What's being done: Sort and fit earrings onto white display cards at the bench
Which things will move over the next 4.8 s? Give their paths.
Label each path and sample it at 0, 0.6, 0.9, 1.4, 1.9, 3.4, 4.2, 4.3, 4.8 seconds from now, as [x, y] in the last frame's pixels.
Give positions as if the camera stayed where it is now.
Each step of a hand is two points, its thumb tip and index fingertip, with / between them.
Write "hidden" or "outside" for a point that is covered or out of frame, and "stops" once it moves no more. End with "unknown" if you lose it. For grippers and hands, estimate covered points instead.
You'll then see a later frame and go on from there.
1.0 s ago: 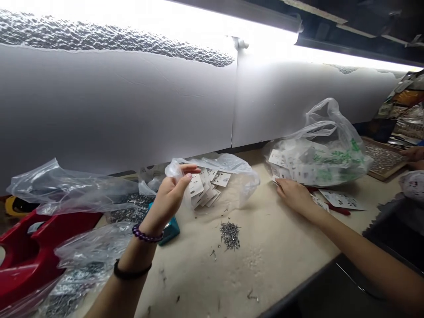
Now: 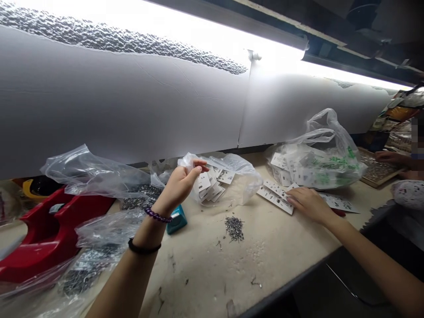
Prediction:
white earring display card: [280, 191] [290, 178] [237, 184] [231, 180] hidden hidden hidden hidden hidden
white earring display card: [274, 201] [274, 201] [274, 201] [274, 203] [227, 174] hidden hidden hidden hidden
white earring display card: [312, 200] [312, 200] [312, 200] [312, 200] [312, 200] [238, 186] [251, 181] [251, 181] hidden
white earring display card: [340, 203] [340, 203] [340, 203] [340, 203] [340, 203] [340, 203] [327, 196] [326, 196] [227, 175]
left hand: [202, 166]/[208, 166] [202, 168]/[209, 167] [203, 167]/[209, 167] [208, 169]/[213, 169] [211, 172]/[217, 172] [206, 168]/[212, 165] [204, 167]/[208, 163] [203, 166]/[207, 163] [210, 171]/[216, 168]
right hand: [289, 198]/[286, 195] [307, 183]/[308, 195] [244, 189]/[238, 193] [277, 213]/[280, 202] [228, 173]/[230, 171] [248, 194]/[244, 187] unknown

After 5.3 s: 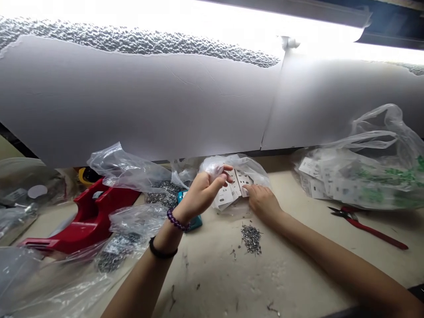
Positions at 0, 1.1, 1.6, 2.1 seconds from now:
small translucent white plastic bag of cards: [235, 182] [239, 187] [236, 187] [248, 185]
left hand: [227, 176]/[233, 171] [254, 227]/[245, 216] [249, 230]/[244, 219] [230, 215]/[223, 194]
right hand: [251, 196]/[243, 190] [249, 211]/[240, 198] [251, 210]/[243, 208] [275, 181]/[277, 179]

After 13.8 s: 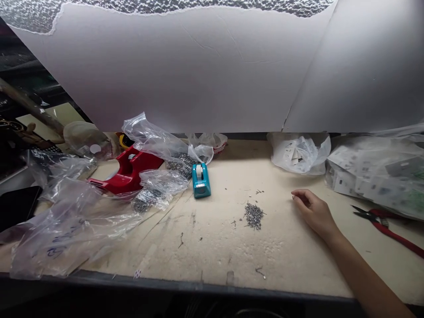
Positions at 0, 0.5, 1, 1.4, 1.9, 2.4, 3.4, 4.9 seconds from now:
right hand: [295, 198]/[292, 196] [298, 198]/[294, 197] [291, 212]/[287, 208] [281, 224]/[281, 207] [301, 202]/[300, 199] [284, 188]/[277, 187] [272, 191]/[270, 193] [253, 199]/[252, 202]

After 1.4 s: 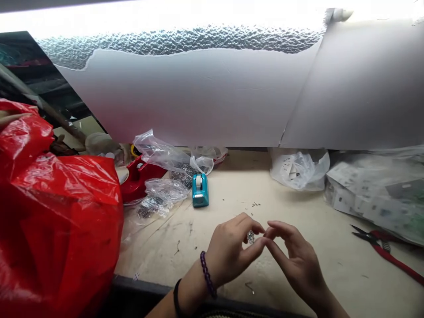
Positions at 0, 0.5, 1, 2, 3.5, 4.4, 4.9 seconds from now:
bunch of white earring cards: hidden hidden hidden hidden [163, 213] [170, 215] [168, 221]
left hand: [264, 238]/[262, 238] [256, 224]/[259, 220] [237, 214]/[240, 203] [231, 217]/[232, 217] [226, 202]/[227, 201] [159, 199]/[137, 192] [157, 211]/[135, 205]
right hand: [268, 241]/[269, 224] [292, 220]/[291, 216] [279, 203]/[273, 201] [268, 205]/[266, 207] [248, 212]/[247, 215] [190, 228]/[192, 212] [162, 237]/[179, 212]

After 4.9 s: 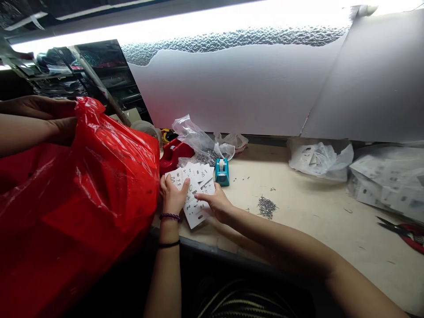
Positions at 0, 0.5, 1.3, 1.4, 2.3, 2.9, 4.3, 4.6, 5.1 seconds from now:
teal tape dispenser: [222, 171] [222, 171] [222, 171] [222, 171] [221, 168] [231, 159] stops
bunch of white earring cards: [195, 190] [218, 183] [269, 160] stops
left hand: [187, 179]/[170, 174] [213, 181]/[188, 166] [259, 195]/[261, 185] [238, 179]/[238, 171] [226, 177]/[212, 158] [225, 164]/[222, 147] [206, 199]/[199, 191] [206, 204]/[199, 191] [212, 209]/[205, 195]
right hand: [195, 196]/[206, 183] [228, 194]/[233, 177] unknown

